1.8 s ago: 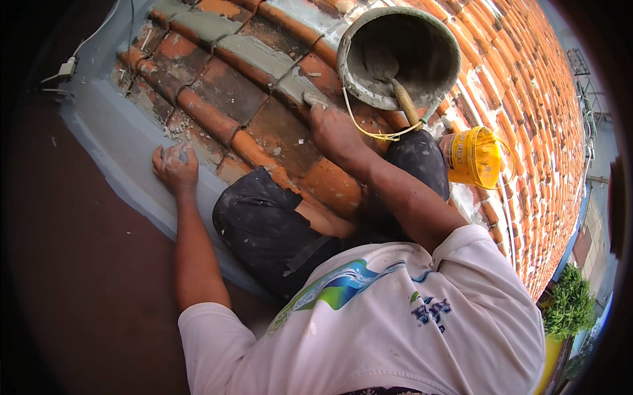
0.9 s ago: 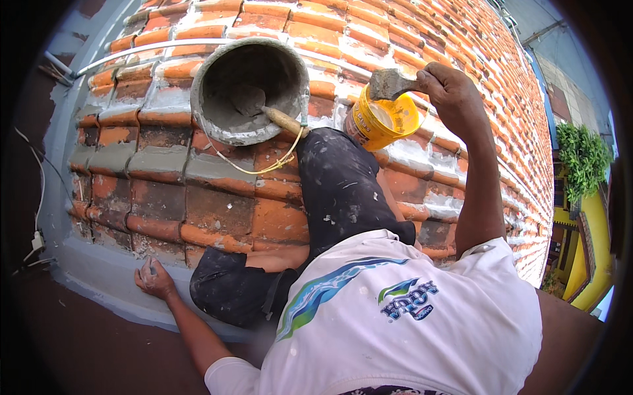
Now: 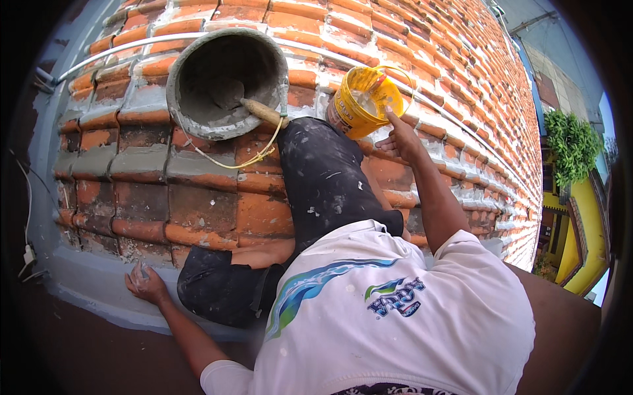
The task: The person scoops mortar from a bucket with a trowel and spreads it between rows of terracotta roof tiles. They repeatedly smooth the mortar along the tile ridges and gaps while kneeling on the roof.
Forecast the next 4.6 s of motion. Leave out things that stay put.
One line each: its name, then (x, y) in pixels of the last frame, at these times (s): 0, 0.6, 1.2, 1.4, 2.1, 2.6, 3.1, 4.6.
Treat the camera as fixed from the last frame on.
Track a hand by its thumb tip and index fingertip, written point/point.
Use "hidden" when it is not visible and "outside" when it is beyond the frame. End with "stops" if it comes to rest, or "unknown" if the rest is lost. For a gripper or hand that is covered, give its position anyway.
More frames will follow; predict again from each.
small yellow plastic pail: (364, 103) (387, 104) (416, 127) stops
mortar-stained paintbrush: (374, 87) (390, 88) (424, 113) stops
right hand: (386, 112)/(383, 129) (404, 123)/(396, 122) (430, 138)/(420, 136) (430, 134)/(420, 135) (347, 142)/(345, 123) (347, 113)/(354, 111) (340, 129)/(350, 115) (340, 130)/(352, 118)

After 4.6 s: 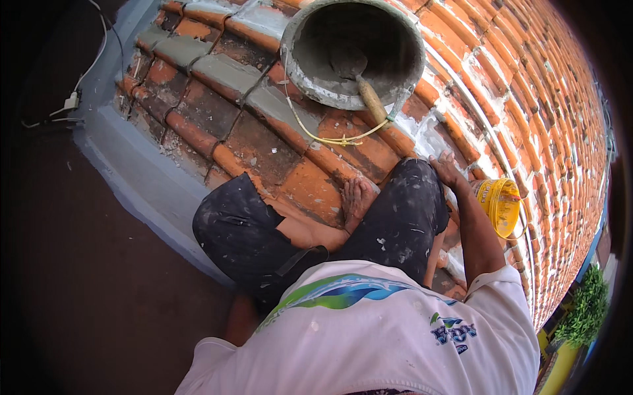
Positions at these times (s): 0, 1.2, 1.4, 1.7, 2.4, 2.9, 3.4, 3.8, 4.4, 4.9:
right hand: (428, 157)/(444, 153) (424, 158)/(434, 168) (432, 157)/(434, 166) (420, 154)/(431, 162) (422, 146)/(429, 152) (411, 150)/(450, 149) (406, 140)/(433, 143) (401, 173)/(406, 157) (350, 300)/(357, 287) (353, 308)/(359, 299)

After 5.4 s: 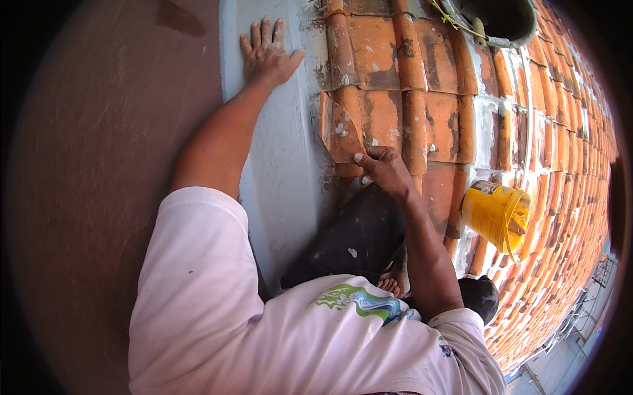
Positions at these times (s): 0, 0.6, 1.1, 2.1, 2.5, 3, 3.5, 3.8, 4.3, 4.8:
grey mortar bucket with yellow handle: (492, 20) (492, 20) (492, 20) (492, 20) (499, 2) (463, 10) (316, 65) (301, 71) (313, 63) (333, 84)
trowel with wooden handle: (478, 27) (478, 27) (478, 27) (478, 27) (485, 23) (434, 53) (349, 109) (330, 108) (327, 96) (342, 85)
broken terracotta tile piece: (339, 129) (329, 132) (334, 143) stops
left hand: (299, 49)/(280, 19) (296, 50)/(278, 20) (295, 51)/(276, 21) (286, 56)/(269, 25) (290, 58)/(273, 26) (348, 75)/outside (266, 58)/(190, 11) (239, 23)/(212, 20) (244, 24)/outside (289, 20)/(282, 2)
right hand: (355, 155)/(355, 164) (342, 163)/(352, 169) (365, 144)/(379, 155) (490, 32)/(481, 43) (502, 33)/(496, 37) (464, 65)/(457, 66) (361, 62)/(352, 75) (400, 46)/(354, 59) (360, 110)/(364, 106) (359, 109)/(359, 92)

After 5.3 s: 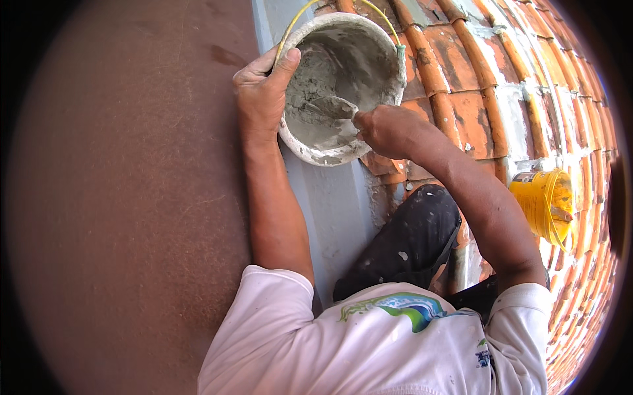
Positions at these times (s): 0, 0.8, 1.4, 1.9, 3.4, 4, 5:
grey mortar bucket with yellow handle: (338, 89) (314, 85) (309, 88) (309, 88) (320, 87) (320, 84) (310, 86)
trowel with wooden handle: (351, 113) (447, 68) (415, 53) (426, 54) (358, 115) (342, 124) (426, 42)
left hand: (298, 48)/(293, 38) (250, 58)/(254, 55) (243, 65)/(246, 59) (243, 65)/(247, 59) (261, 62)/(259, 53) (263, 58)/(264, 51) (244, 64)/(248, 59)
right hand: (360, 134)/(364, 129) (439, 76)/(438, 79) (395, 67)/(405, 68) (407, 65)/(415, 66) (373, 145)/(377, 141) (350, 127)/(351, 144) (408, 51)/(411, 57)

